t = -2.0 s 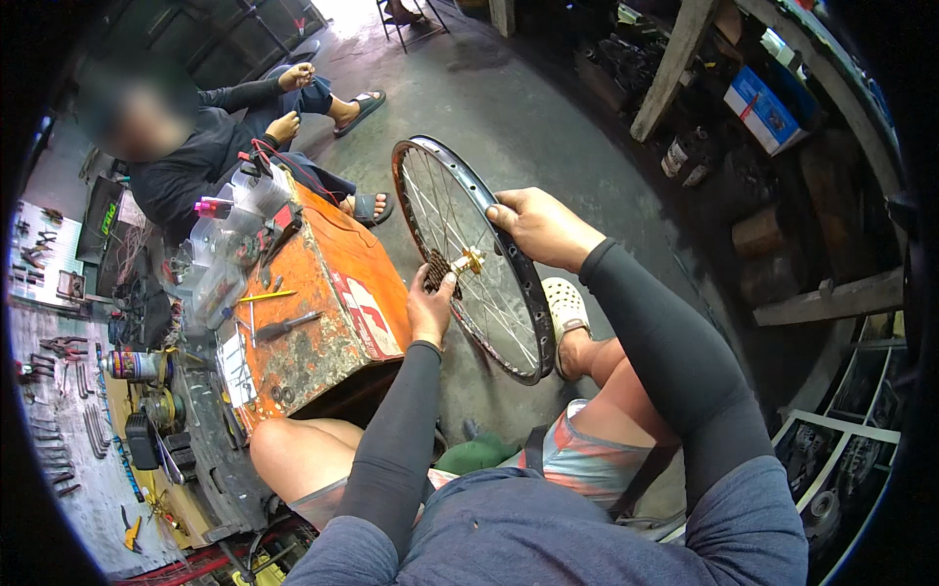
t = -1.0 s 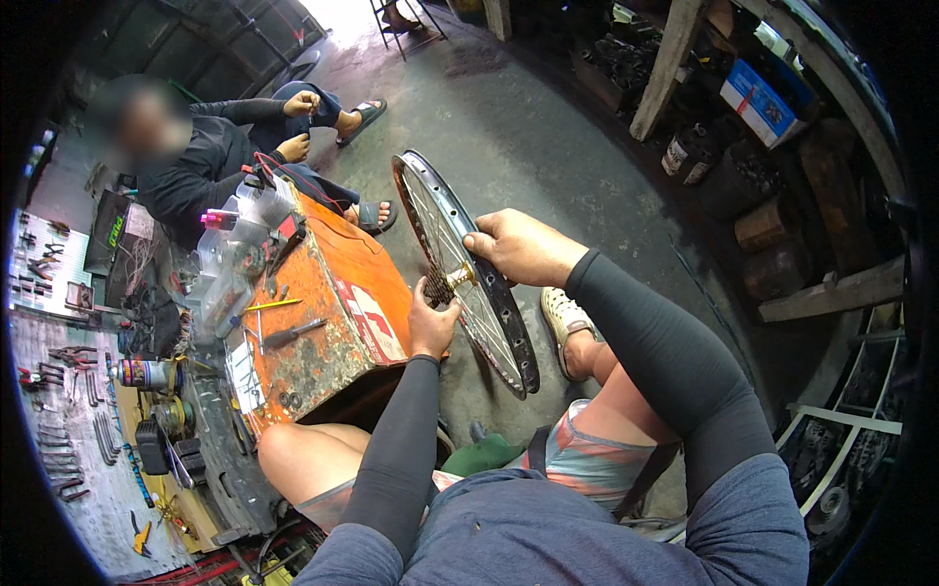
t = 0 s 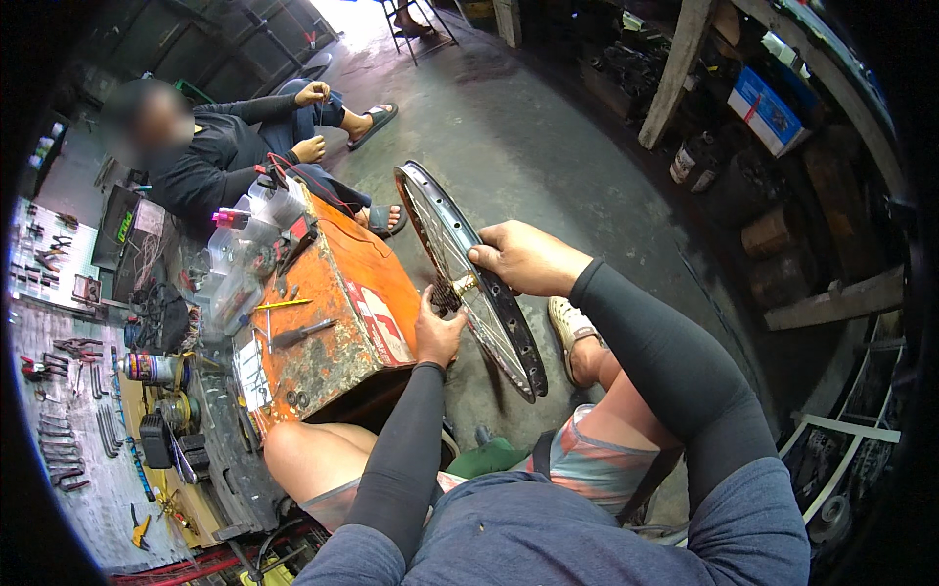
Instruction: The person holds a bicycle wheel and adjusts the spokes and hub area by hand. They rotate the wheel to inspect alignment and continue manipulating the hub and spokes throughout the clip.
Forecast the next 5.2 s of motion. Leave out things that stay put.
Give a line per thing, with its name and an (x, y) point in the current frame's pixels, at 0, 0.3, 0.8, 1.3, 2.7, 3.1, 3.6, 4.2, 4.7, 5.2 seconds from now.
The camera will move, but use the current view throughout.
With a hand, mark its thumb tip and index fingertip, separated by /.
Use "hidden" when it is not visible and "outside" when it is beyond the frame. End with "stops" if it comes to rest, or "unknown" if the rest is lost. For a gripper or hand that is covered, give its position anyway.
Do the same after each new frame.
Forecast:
spoked bicycle wheel with gold hub and cassette: (465, 283) (464, 282) (464, 282) (465, 282) (465, 285) (461, 287) (456, 295) (489, 239) (492, 180) (475, 255)
left hand: (464, 308)/(432, 286) (463, 309)/(430, 287) (465, 309)/(432, 288) (465, 308)/(431, 288) (464, 314)/(431, 291) (461, 314)/(427, 289) (427, 258)/(412, 200) (448, 200)/(431, 180) (419, 139)/(397, 145) (405, 228)/(392, 226)
right hand: (470, 252)/(471, 256) (468, 253)/(472, 258) (471, 252)/(474, 257) (469, 253)/(471, 256) (463, 268)/(475, 277) (464, 266)/(481, 274) (469, 263)/(482, 264) (532, 177)/(542, 147) (561, 156)/(572, 126) (560, 169)/(567, 140)

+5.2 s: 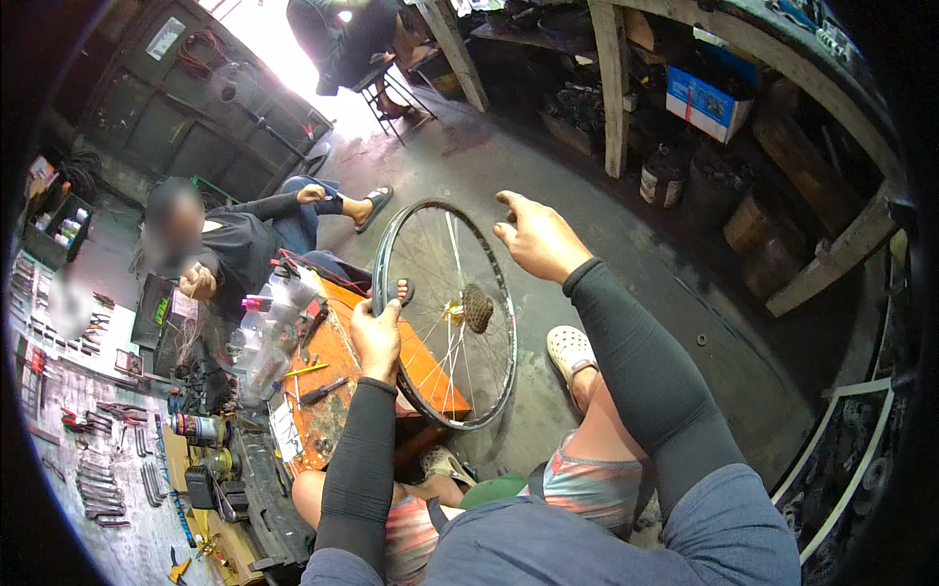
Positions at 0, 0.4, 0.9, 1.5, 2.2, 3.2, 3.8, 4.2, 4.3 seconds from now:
spoked bicycle wheel with gold hub and cassette: (455, 312) (435, 328) (431, 336) (424, 339) stops
left hand: (393, 298)/(384, 298) (373, 327)/(362, 328) (357, 349)/(348, 344) (359, 356)/(353, 354) stops
right hand: (497, 227)/(502, 200) (494, 237)/(497, 227) (442, 280)/(455, 275) (478, 269)/(477, 252) (478, 280)/(483, 262) (477, 287)/(481, 265) stops

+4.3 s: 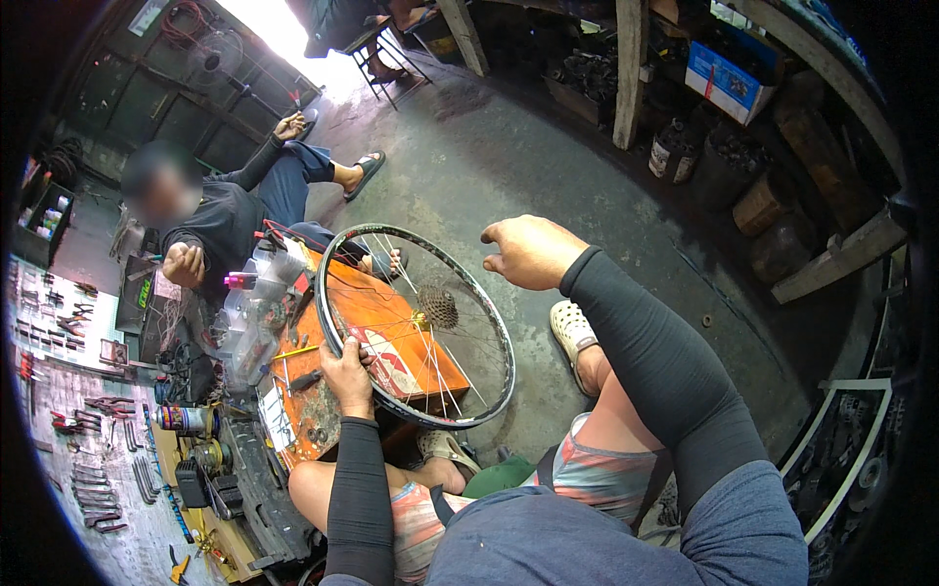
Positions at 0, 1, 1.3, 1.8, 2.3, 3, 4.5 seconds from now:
spoked bicycle wheel with gold hub and cassette: (421, 321) (443, 324) (446, 325) (441, 323) (443, 326) (449, 331) (463, 337)
left hand: (348, 339)/(344, 336) (389, 347)/(382, 345) (383, 356)/(378, 348) (363, 361)/(361, 354) (373, 367)/(367, 359) (403, 365)/(394, 353) (430, 383)/(420, 365)
right hand: (488, 264)/(494, 241) (495, 287)/(498, 288) (506, 334)/(498, 345) (465, 329)/(473, 326) (474, 306)/(470, 325) (487, 307)/(495, 309) (497, 338)/(510, 303)

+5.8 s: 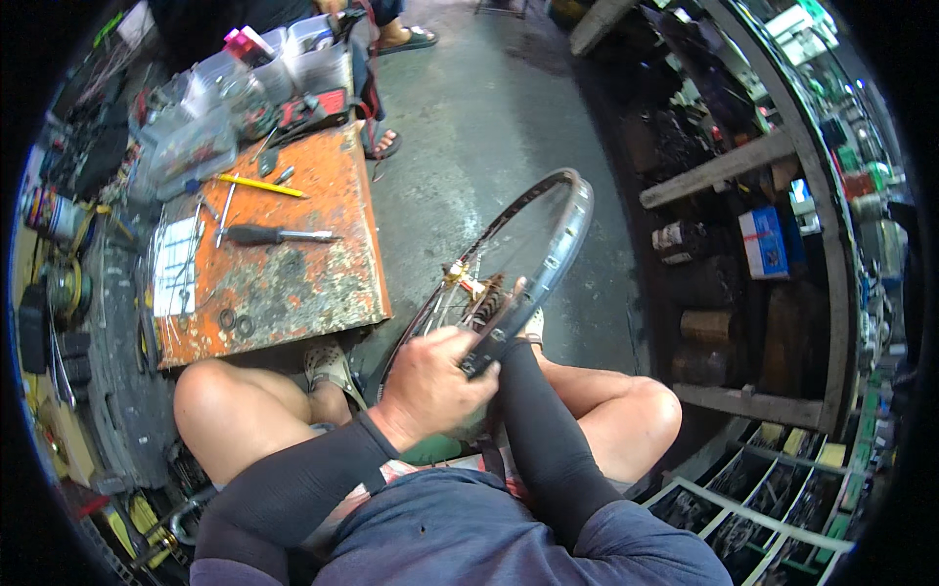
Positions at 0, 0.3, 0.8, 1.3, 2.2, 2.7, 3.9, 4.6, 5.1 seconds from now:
spoked bicycle wheel with gold hub and cassette: (471, 286) (464, 276) (463, 269) stops
left hand: (494, 367)/(480, 355) (443, 328)/(439, 321) (420, 310)/(421, 308) (405, 309)/(407, 308) (403, 305)/(405, 305) (401, 304)/(403, 304) (403, 314)/(403, 314) (414, 310)/(412, 311) (416, 309)/(411, 312)
right hand: (517, 278)/(479, 277) (492, 263)/(470, 272) (450, 288)/(492, 258) (443, 284)/(483, 250) (439, 288)/(482, 253) (440, 284)/(478, 254) (444, 292)/(482, 259) (451, 283)/(477, 259) (452, 282)/(479, 259)

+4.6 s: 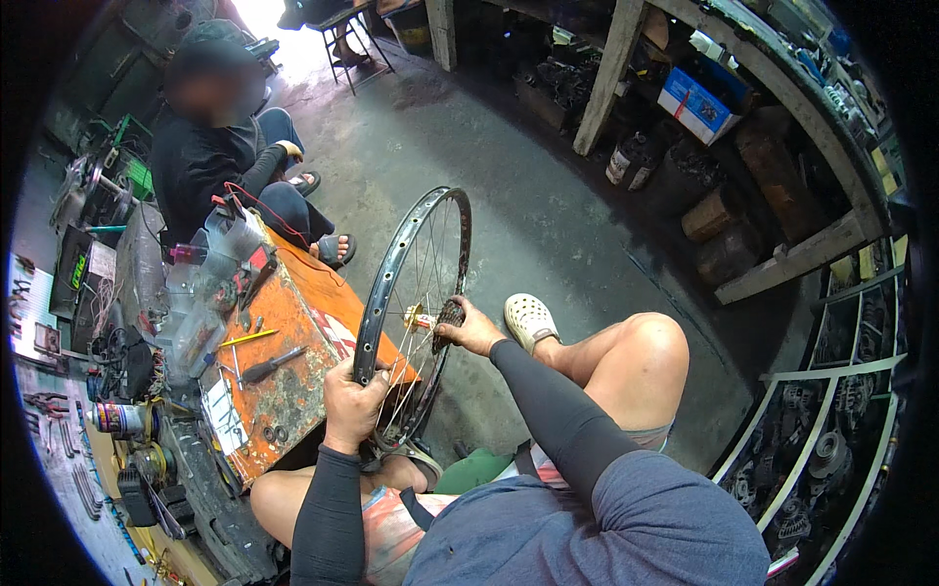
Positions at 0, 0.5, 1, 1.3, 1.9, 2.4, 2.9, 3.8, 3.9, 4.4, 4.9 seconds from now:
spoked bicycle wheel with gold hub and cassette: (421, 318) (422, 317) (424, 317) (422, 318) (420, 317) (421, 316) (418, 316) (337, 342) (349, 361) (402, 385) (399, 380)
left hand: (383, 370)/(385, 371) (384, 369)/(384, 372) (384, 373)/(385, 372) (383, 372)/(384, 372) (383, 372)/(384, 369) (382, 369)/(385, 368) (380, 366)/(382, 365) (175, 490)/(168, 461) (202, 496)/(195, 471) (268, 477)/(232, 455) (413, 430)/(358, 335)
right hand: (435, 330)/(453, 298) (435, 329)/(454, 297) (434, 331)/(457, 299) (435, 339)/(458, 298) (433, 343)/(458, 297) (434, 343)/(459, 296) (428, 342)/(454, 294) (383, 313)/(381, 295) (384, 345)/(394, 314) (415, 350)/(431, 342) (412, 352)/(413, 313)

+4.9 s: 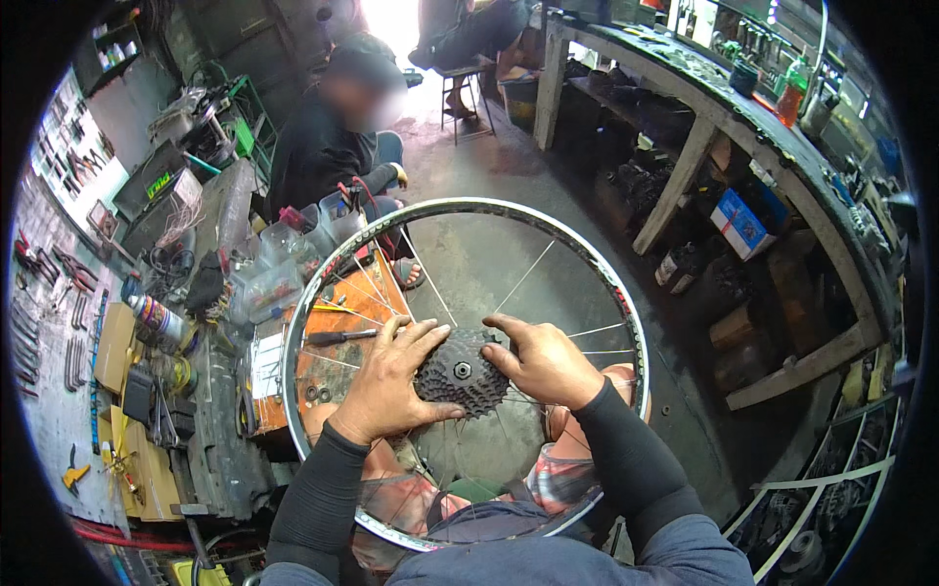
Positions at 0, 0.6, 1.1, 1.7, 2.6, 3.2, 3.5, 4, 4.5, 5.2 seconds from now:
left hand: (458, 416)/(444, 327) (460, 414)/(446, 333) (457, 421)/(446, 331) (457, 421)/(446, 331) (452, 419)/(447, 330) (457, 419)/(447, 334) (457, 420)/(451, 336) (440, 403)/(433, 326) (421, 374)/(412, 370) (425, 378)/(414, 371)
right hand: (485, 349)/(489, 325) (490, 351)/(488, 325) (489, 350)/(488, 326) (488, 350)/(488, 326) (496, 424)/(477, 323) (475, 418)/(463, 329) (474, 416)/(467, 328) (474, 423)/(468, 325) (466, 400)/(444, 345) (467, 400)/(442, 346)

